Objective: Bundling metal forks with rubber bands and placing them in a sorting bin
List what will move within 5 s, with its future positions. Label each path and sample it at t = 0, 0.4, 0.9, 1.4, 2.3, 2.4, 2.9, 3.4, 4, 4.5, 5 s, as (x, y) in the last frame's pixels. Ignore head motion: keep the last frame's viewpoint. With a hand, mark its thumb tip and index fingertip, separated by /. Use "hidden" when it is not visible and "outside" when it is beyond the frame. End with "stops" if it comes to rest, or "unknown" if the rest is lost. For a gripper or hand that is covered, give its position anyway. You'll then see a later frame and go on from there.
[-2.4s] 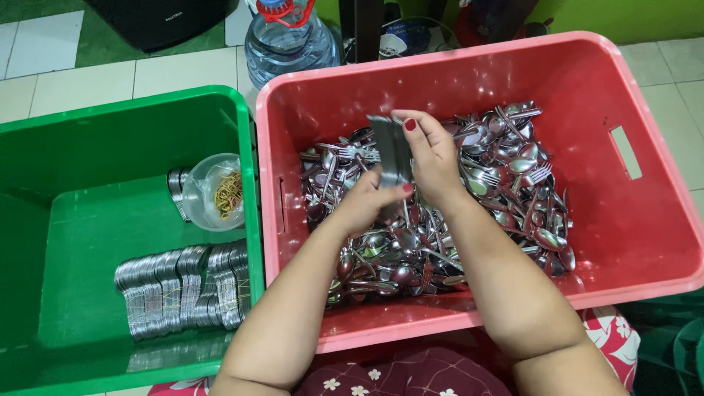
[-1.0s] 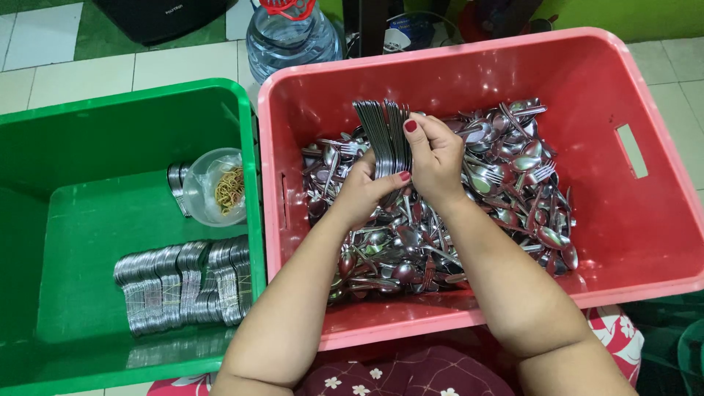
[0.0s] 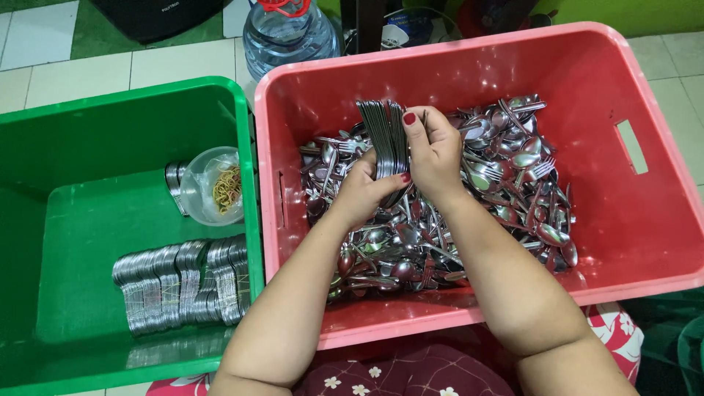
right hand: (407, 116)/(396, 121) (408, 115)/(397, 127) (408, 115)/(398, 127) (408, 116)/(398, 129) (406, 117)/(397, 131) (407, 117)/(397, 131) (406, 112)/(399, 103) (392, 120)/(397, 106) (400, 115)/(403, 107) (420, 113)/(415, 110) (394, 124)/(397, 111)

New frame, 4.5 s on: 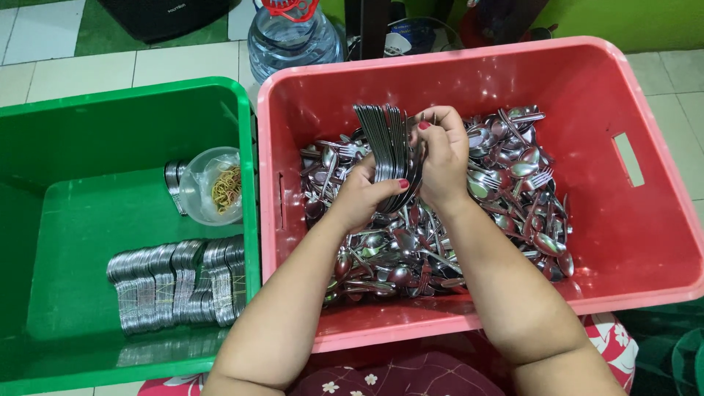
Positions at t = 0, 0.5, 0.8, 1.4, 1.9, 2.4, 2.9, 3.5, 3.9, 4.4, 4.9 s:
right hand: (422, 118)/(417, 115) (396, 128)/(400, 115) (399, 126)/(403, 114) (393, 130)/(414, 128) (400, 127)/(431, 131) (412, 128)/(432, 127) (400, 128)/(404, 110) (395, 133)/(402, 117) (405, 131)/(417, 124) (391, 135)/(400, 115) (401, 134)/(407, 122)

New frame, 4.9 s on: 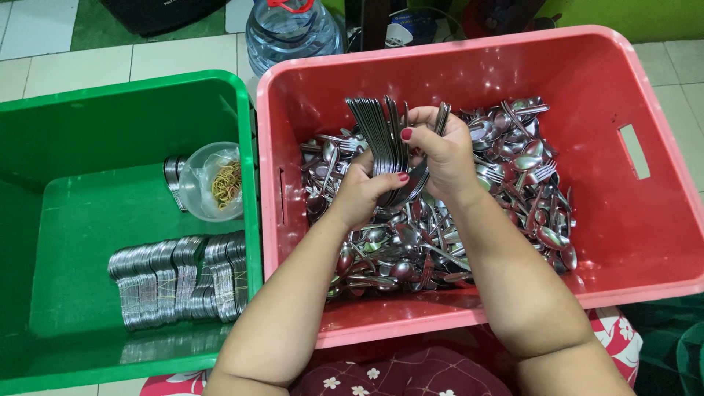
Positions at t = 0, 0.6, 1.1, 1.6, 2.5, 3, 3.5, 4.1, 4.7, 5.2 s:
right hand: (401, 130)/(407, 117) (402, 135)/(411, 114) (401, 128)/(408, 114) (398, 125)/(431, 129) (402, 127)/(437, 129) (420, 133)/(412, 117) (397, 127)/(405, 112) (407, 122)/(422, 118) (393, 131)/(401, 115) (399, 133)/(407, 122)

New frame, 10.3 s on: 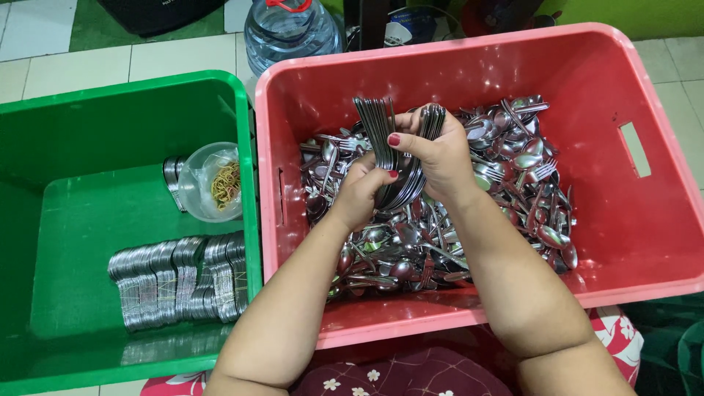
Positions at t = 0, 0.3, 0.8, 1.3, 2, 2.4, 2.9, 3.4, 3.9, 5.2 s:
right hand: (384, 134)/(408, 127) (388, 134)/(416, 126) (385, 139)/(403, 118) (385, 134)/(395, 118) (386, 139)/(399, 130) (382, 140)/(395, 118) (389, 138)/(402, 121) (384, 138)/(401, 126) (385, 136)/(407, 129) (386, 137)/(397, 116)

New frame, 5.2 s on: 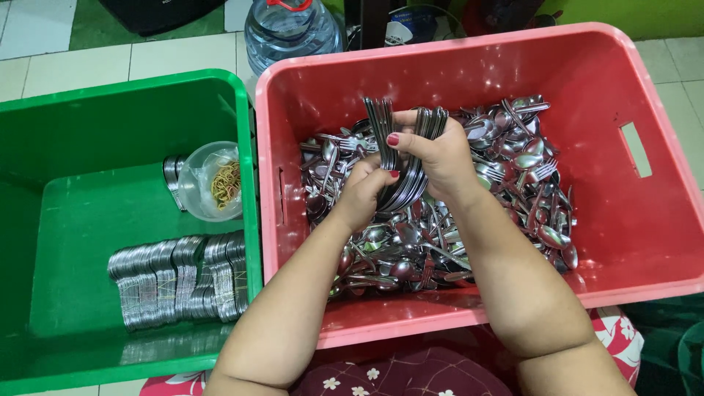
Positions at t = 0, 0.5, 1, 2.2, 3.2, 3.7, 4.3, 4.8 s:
right hand: (387, 137)/(398, 116) (387, 134)/(405, 131) (389, 132)/(414, 129) (392, 137)/(400, 118) (391, 133)/(399, 114) (393, 139)/(404, 122) (388, 142)/(411, 131) (389, 140)/(402, 117)

